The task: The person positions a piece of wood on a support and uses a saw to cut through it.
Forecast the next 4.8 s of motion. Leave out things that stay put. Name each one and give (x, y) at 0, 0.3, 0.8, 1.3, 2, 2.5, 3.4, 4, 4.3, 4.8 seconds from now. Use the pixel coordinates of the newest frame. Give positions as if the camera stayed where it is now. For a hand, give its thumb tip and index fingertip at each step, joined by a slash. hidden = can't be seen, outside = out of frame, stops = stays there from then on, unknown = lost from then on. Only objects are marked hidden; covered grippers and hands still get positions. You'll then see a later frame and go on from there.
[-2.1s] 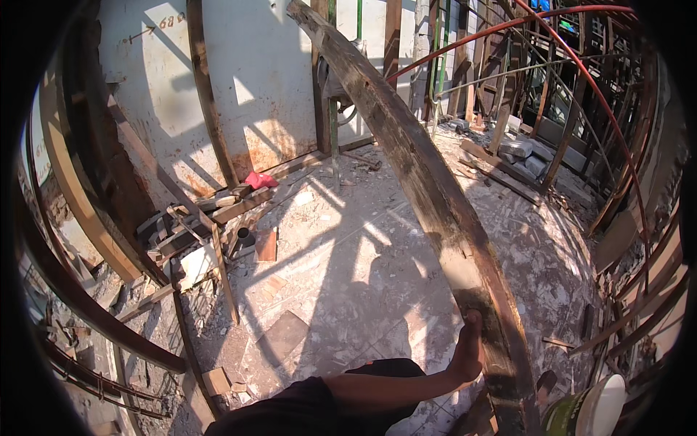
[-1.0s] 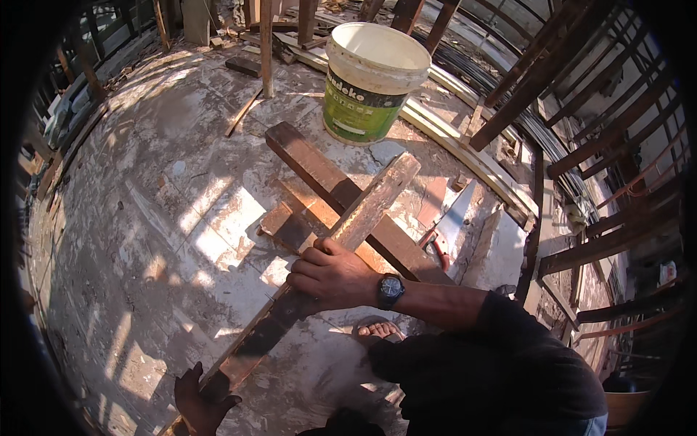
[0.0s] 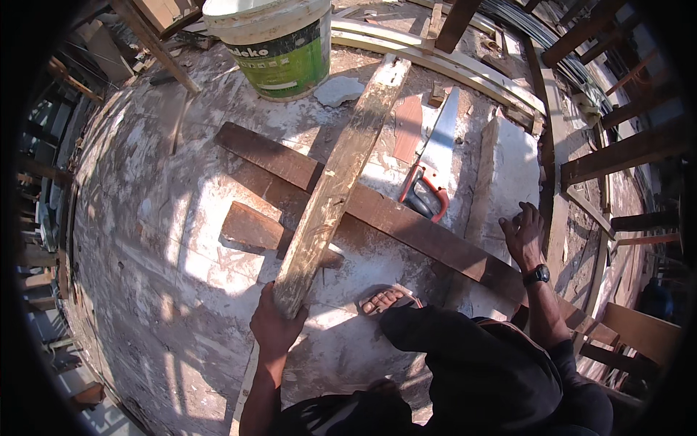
long weathered beam with peeling white paint: (296, 278) (301, 286) (282, 306) (234, 266) (261, 289) (280, 281) (285, 279) (259, 272) (250, 270) (258, 263)
reddish-brown wooden plank: (408, 227) (410, 218) (369, 241) (404, 264) (337, 235) (363, 242) stops
wooden-handled hammer: (538, 260) (538, 260) (538, 260) (538, 260) (538, 260) (507, 227) (392, 171) (437, 155) (422, 199) (422, 199)
thin metal nail: hidden hidden hidden hidden hidden hidden hidden (313, 189) (298, 190) (384, 196)
left hand: (306, 310)/(274, 284) (310, 308)/(278, 282) (293, 338)/(249, 302) (250, 330)/(224, 297) (276, 313)/(243, 285) (292, 300)/(262, 272) (297, 300)/(271, 272) (260, 301)/(260, 275) (244, 295)/(261, 281) (248, 292)/(261, 277)
right hand: (506, 220)/(521, 204) (470, 280)/(485, 242) (408, 284)/(416, 245) (426, 299)/(435, 254) (388, 267)/(391, 223) (500, 225)/(510, 208) (416, 198)/(426, 193) (443, 186)/(450, 183) (355, 196)/(363, 179) (396, 205)/(396, 206)

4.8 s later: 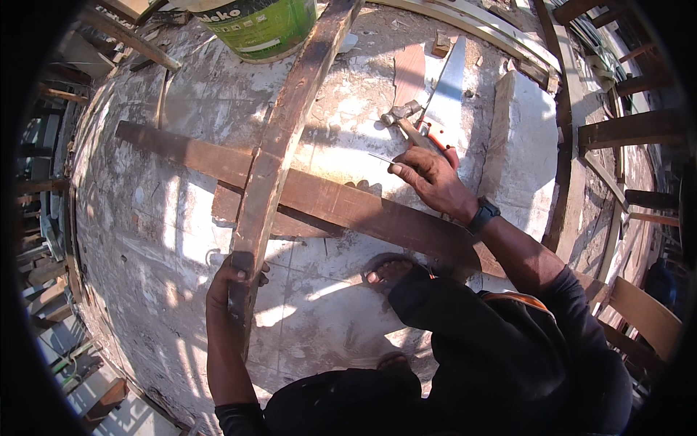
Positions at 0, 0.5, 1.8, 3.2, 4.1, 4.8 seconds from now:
long weathered beam with peeling white paint: (249, 242) (275, 262) (268, 277) (266, 272) (265, 292) (261, 299)
thin metal nail: (381, 158) (511, 154) hidden hidden hidden hidden
left hand: (241, 275)/(255, 256) (292, 280)/(256, 251) (284, 331)/(253, 316) (281, 326)/(250, 315) stops
right hand: (396, 168)/(395, 168) (513, 170)/(510, 163) (355, 73)/(337, 6) (358, 70)/(337, 39) (323, 177)/(298, 80) (320, 178)/(301, 100)

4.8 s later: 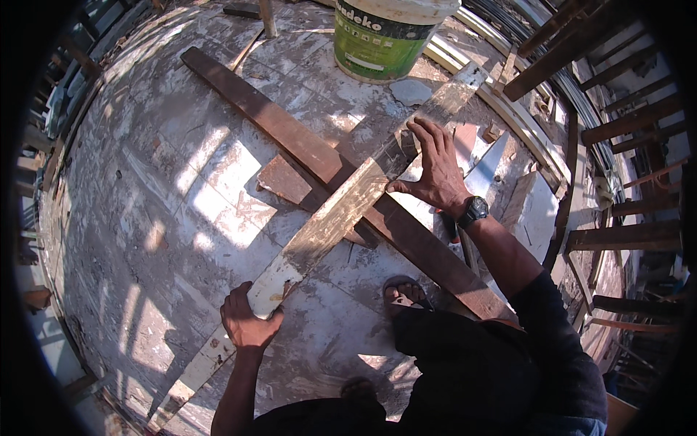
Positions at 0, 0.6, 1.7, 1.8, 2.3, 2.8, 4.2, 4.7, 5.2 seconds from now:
long weathered beam with peeling white paint: (281, 275) (283, 277) (266, 297) (229, 330) (236, 336) (244, 323) (314, 232) (302, 244) (300, 250)
left hand: (274, 309)/(250, 285) (277, 308)/(251, 283) (281, 307)/(253, 282) (284, 302)/(255, 275) (301, 305)/(260, 277) (306, 283)/(265, 255) (336, 240)/(309, 221) (315, 258)/(295, 240) (321, 257)/(297, 238)
right hand: (391, 191)/(410, 125) (391, 197)/(389, 175) (330, 261)/(331, 186) (339, 252)/(341, 180) (346, 242)/(339, 183) (328, 266)/(328, 193) (351, 241)/(365, 155) (466, 198)/(469, 194) (460, 227)/(469, 210)

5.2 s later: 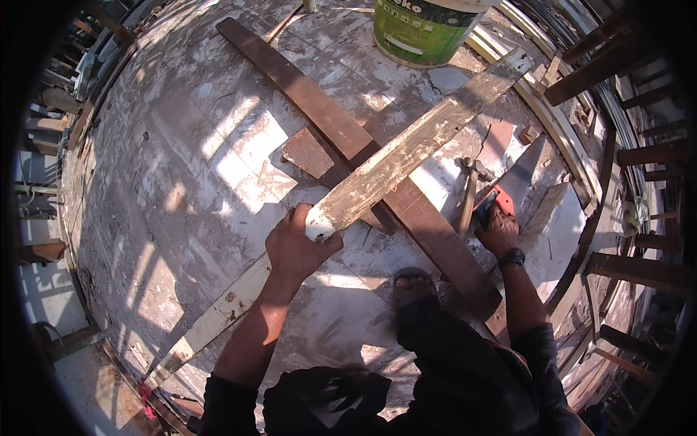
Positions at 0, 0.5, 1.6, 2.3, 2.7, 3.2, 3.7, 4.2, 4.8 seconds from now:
long weathered beam with peeling white paint: (316, 226) (271, 268) (256, 263) (261, 261) (249, 265) (325, 185) (253, 252) (254, 258) (247, 259)
hand saw with red-orange handle: (514, 185) (642, 231) (398, 286) (363, 242) (401, 310) (424, 342) (372, 253) (345, 211) (413, 296)
left hand: (336, 236)/(314, 213) (346, 230)/(317, 211) (318, 206)/(297, 202) (338, 218)/(307, 200) (316, 235)/(290, 209) (320, 220)/(303, 197) (323, 225)/(297, 197) (327, 230)/(305, 198) (314, 217)/(296, 201)
right hand: (482, 225)/(494, 209) (632, 327)/(631, 316) (439, 363)/(441, 352) (401, 311)/(406, 310) (438, 378)/(441, 370) (430, 394)/(433, 378) (417, 335)/(416, 325) (398, 299)/(404, 299) (448, 359)/(446, 342)

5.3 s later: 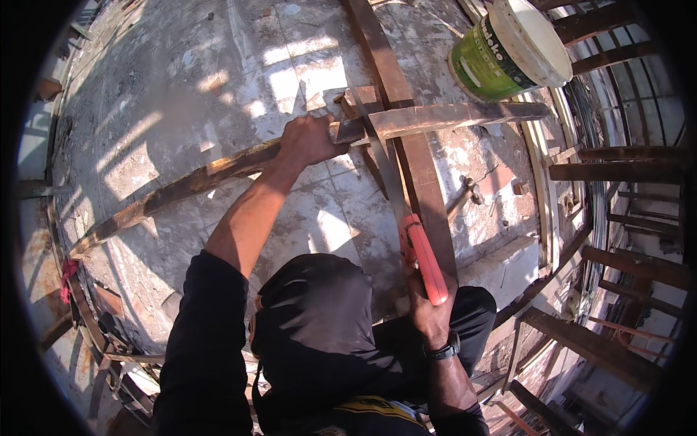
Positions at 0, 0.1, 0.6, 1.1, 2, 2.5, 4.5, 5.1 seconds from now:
hand saw with red-orange handle: (399, 202) (394, 196) (385, 191) (410, 246) (387, 184) (378, 111) (376, 158) (373, 164)
right hand: (408, 269)/(409, 268) (410, 272)/(411, 272) (393, 250)/(395, 248) (415, 300)/(420, 291) (404, 246)/(408, 248) (390, 187)/(392, 202) (397, 216)/(400, 222) (385, 233)/(388, 233)

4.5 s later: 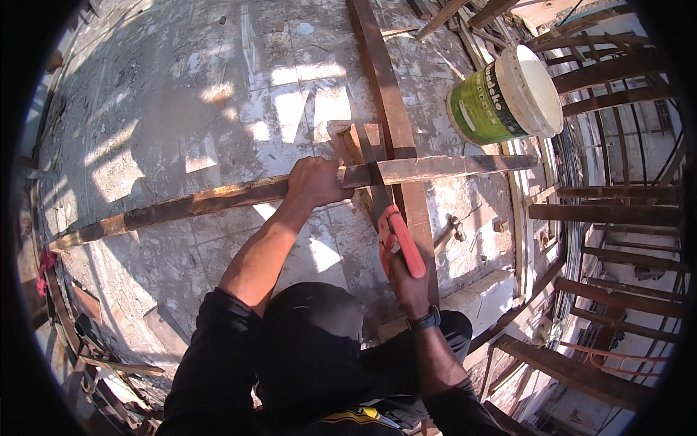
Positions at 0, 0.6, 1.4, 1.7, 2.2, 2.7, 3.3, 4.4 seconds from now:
long weathered beam with peeling white paint: (272, 189) (277, 189) (281, 183) (276, 187) (273, 186) (277, 183) (333, 197) (361, 203)
hand saw with red-orange handle: (382, 202) (379, 207) (386, 160) (394, 250) (383, 202) (382, 187) (460, 197) (464, 228)
left hand: (355, 193)/(343, 170) (347, 194)/(335, 170) (354, 189)/(341, 169) (351, 190)/(337, 167) (344, 192)/(330, 165) (339, 192)/(325, 164) (403, 203)/(401, 178) (412, 202)/(416, 190)
right hand: (397, 258)/(399, 262) (384, 272)/(386, 271) (387, 239)/(390, 250) (398, 307)/(401, 308) (390, 256)/(394, 260) (381, 256)/(383, 257) (453, 250)/(450, 254) (472, 279)/(471, 277)

